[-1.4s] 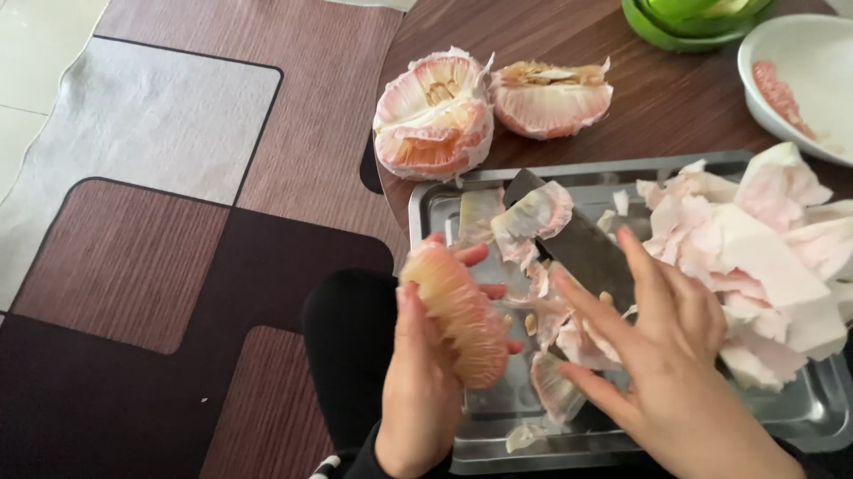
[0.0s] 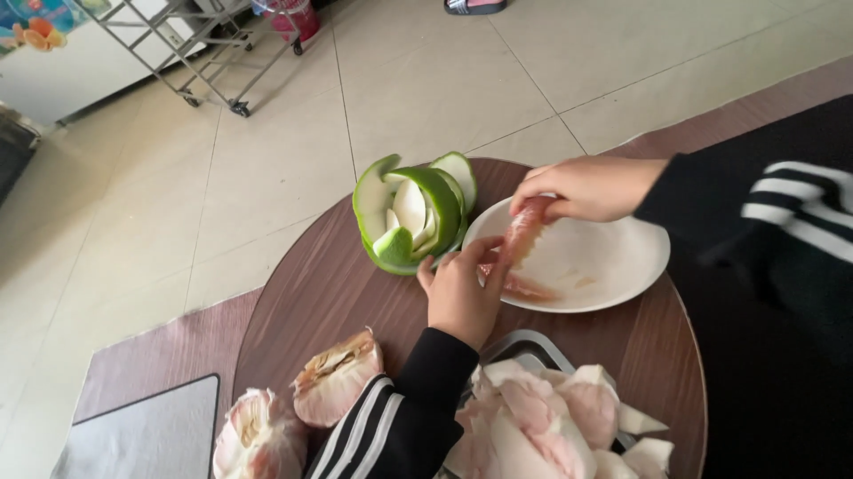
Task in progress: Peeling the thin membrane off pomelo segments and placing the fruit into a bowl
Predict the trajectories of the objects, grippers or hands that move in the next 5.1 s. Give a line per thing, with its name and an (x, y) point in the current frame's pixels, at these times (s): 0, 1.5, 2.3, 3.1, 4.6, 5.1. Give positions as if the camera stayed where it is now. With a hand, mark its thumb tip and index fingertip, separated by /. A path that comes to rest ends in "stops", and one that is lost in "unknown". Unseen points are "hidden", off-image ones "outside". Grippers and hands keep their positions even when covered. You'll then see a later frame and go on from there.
large peeled pink pomelo segment: (525, 232) (511, 213) (501, 219) (486, 250) (518, 237) (518, 254)
thin peeled pink pomelo segment: (529, 287) (529, 287) (529, 287) (529, 287) hidden (509, 304)
left hand: (510, 263)/(501, 243) (486, 236)/(485, 231) (479, 240)/(481, 227) (505, 265)/(473, 261) (471, 265)/(474, 252) (510, 273)/(497, 247)
right hand: (543, 222)/(515, 213) (533, 215)/(528, 193) (525, 222)/(517, 203) (494, 238)/(478, 228) (474, 294)/(497, 285) (503, 324)/(517, 316)

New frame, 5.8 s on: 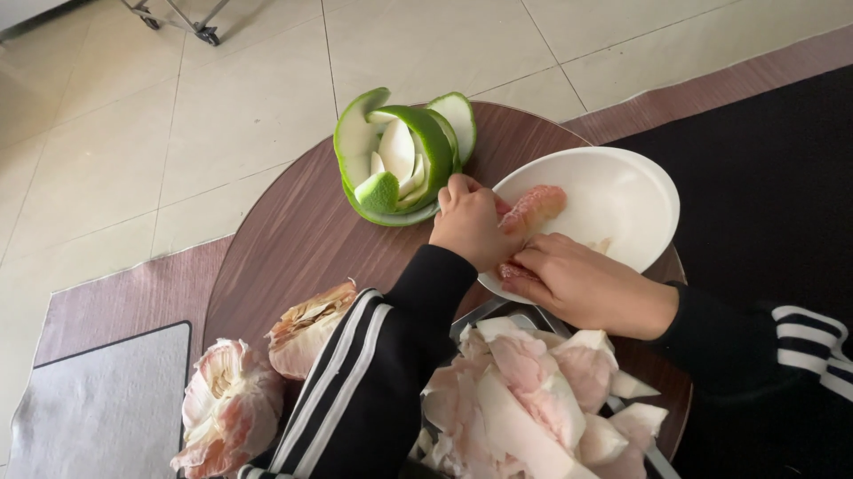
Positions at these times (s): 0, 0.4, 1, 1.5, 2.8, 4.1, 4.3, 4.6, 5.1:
large peeled pink pomelo segment: (530, 212) (531, 205) (544, 200) (621, 194) (561, 173) (557, 158) (555, 156) (553, 158) (551, 151)
thin peeled pink pomelo segment: (512, 270) (520, 272) (610, 262) stops
left hand: (519, 239)/(498, 217) (513, 235)/(490, 212) (519, 228)/(505, 205) (584, 178)/(606, 177) (532, 195)/(520, 153) (523, 187)/(530, 153) (528, 184)/(528, 151) (533, 182)/(525, 151) (534, 177)/(525, 151)
right hand: (497, 286)/(525, 286) (508, 292)/(524, 264) (559, 226)/(551, 180) (626, 221)/(650, 208) (583, 210)/(592, 165) (574, 182)/(589, 153) (570, 181)/(590, 156) (561, 188)/(587, 157) (567, 171)/(584, 145)

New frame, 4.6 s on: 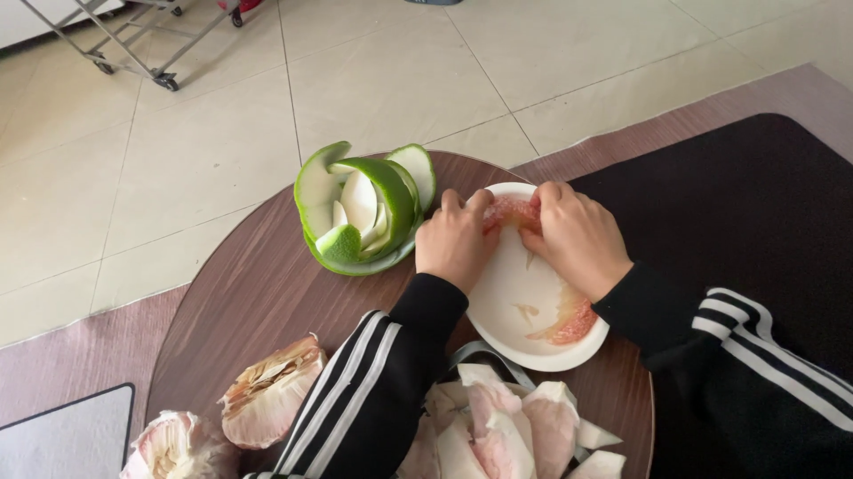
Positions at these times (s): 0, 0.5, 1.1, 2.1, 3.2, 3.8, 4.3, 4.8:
large peeled pink pomelo segment: (510, 213) (502, 213) (489, 221) (444, 237) (477, 236) stops
thin peeled pink pomelo segment: (570, 322) (570, 322) (570, 322) (570, 322) (570, 322) (572, 297) (550, 293) (543, 232)
left hand: (494, 233)/(484, 204) (495, 229)/(485, 205) (489, 235)/(471, 204) (482, 236)/(464, 222) (468, 231)/(470, 200) (538, 287)/(569, 267) (536, 297)/(532, 278) (532, 240)/(526, 222)
right hand: (520, 238)/(542, 209) (525, 224)/(539, 199) (514, 230)/(530, 195) (482, 193)/(483, 202) (568, 298)/(599, 297) (538, 319)/(594, 296) (552, 315)/(571, 292) (550, 245)/(564, 234)

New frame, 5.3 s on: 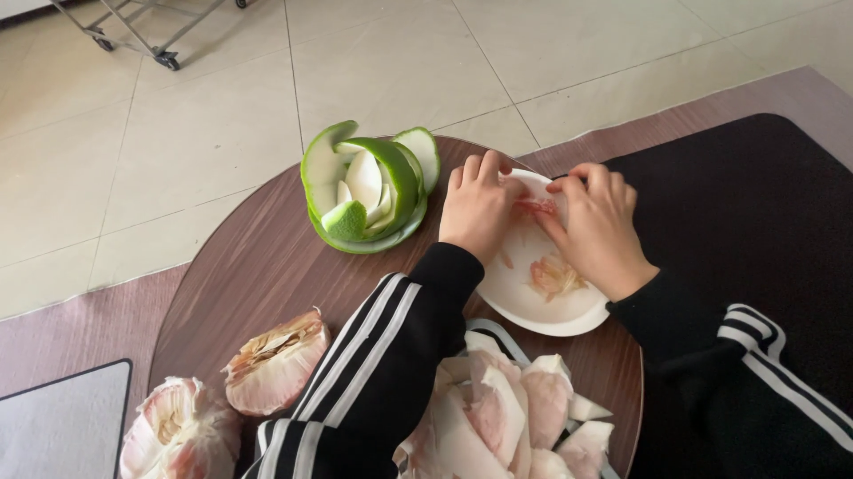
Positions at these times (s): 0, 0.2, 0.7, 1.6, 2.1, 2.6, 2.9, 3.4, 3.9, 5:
left hand: (523, 213)/(518, 196) (518, 213)/(519, 176) (503, 198)/(507, 182) (525, 265)/(521, 240) (540, 285)/(535, 256) (541, 282)/(535, 248) (537, 272)/(537, 227) (541, 261)/(533, 227) (544, 175)/(580, 139) (442, 285)/(457, 253)
right hand: (540, 219)/(557, 193) (541, 216)/(551, 200) (534, 207)/(557, 184) (580, 266)/(560, 231) (564, 271)/(574, 261) (546, 280)/(530, 230) (537, 281)/(531, 230) (543, 263)/(542, 248) (548, 278)/(543, 267) (509, 217)/(501, 196)

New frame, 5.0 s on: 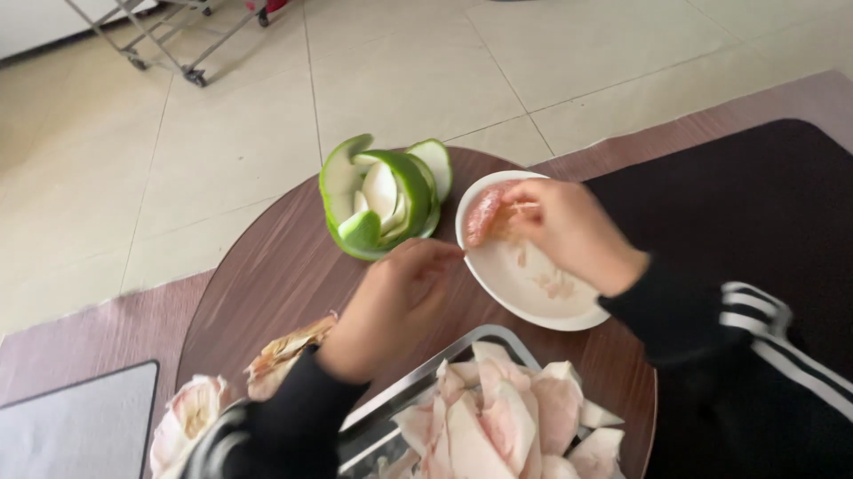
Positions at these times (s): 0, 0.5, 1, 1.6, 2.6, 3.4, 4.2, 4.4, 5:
large peeled pink pomelo segment: (485, 210) (485, 210) (485, 210) (485, 210) (485, 210) (517, 192) (529, 206) (525, 216) (515, 241)
thin peeled pink pomelo segment: (533, 212) (533, 212) (533, 212) (533, 212) (533, 212) (546, 205) (577, 229) (564, 249) (563, 244)
left hand: (445, 288)/(459, 258) outside outside outside (534, 263)/(525, 257) (509, 217)/(503, 187) (522, 206)/(506, 189) (513, 204)/(502, 193) (502, 207)/(496, 202)

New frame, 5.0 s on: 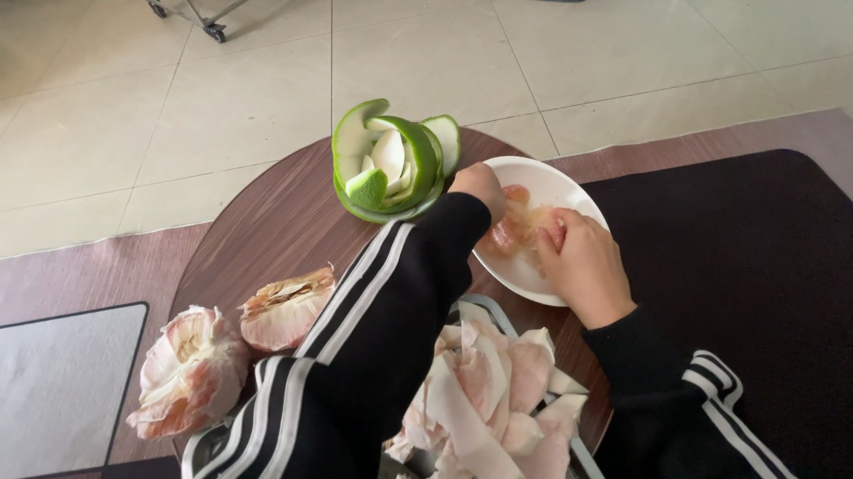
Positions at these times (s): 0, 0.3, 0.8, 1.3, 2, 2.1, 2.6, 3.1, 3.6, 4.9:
large peeled pink pomelo segment: (507, 226) (510, 253) (484, 263) stops
thin peeled pink pomelo segment: (550, 230) (546, 229) (543, 225) (534, 230) (489, 218) (488, 216) (486, 221) (464, 247) (492, 256) (492, 256)
white bowl: (536, 232) (536, 232) (527, 239) (517, 247) (509, 248) (510, 246) (507, 240) (505, 242) (501, 242) (408, 295)
left hand: (498, 188)/(493, 183) (488, 188)/(488, 186) (492, 204)/(488, 196) (466, 240)/(480, 222) (468, 313)/(468, 242) (469, 308)/(469, 242) (469, 307)/(463, 232) (447, 294)/(434, 234) (437, 280)/(451, 235) outside
right hand: (539, 233)/(557, 216) (544, 234)/(556, 215) (536, 236)/(548, 211) (526, 242)/(531, 215) (475, 232)/(475, 209) (471, 232)/(474, 209) (472, 232)/(475, 210) (453, 252)/(449, 239) (490, 244)/(469, 217) (477, 449)/(466, 420)

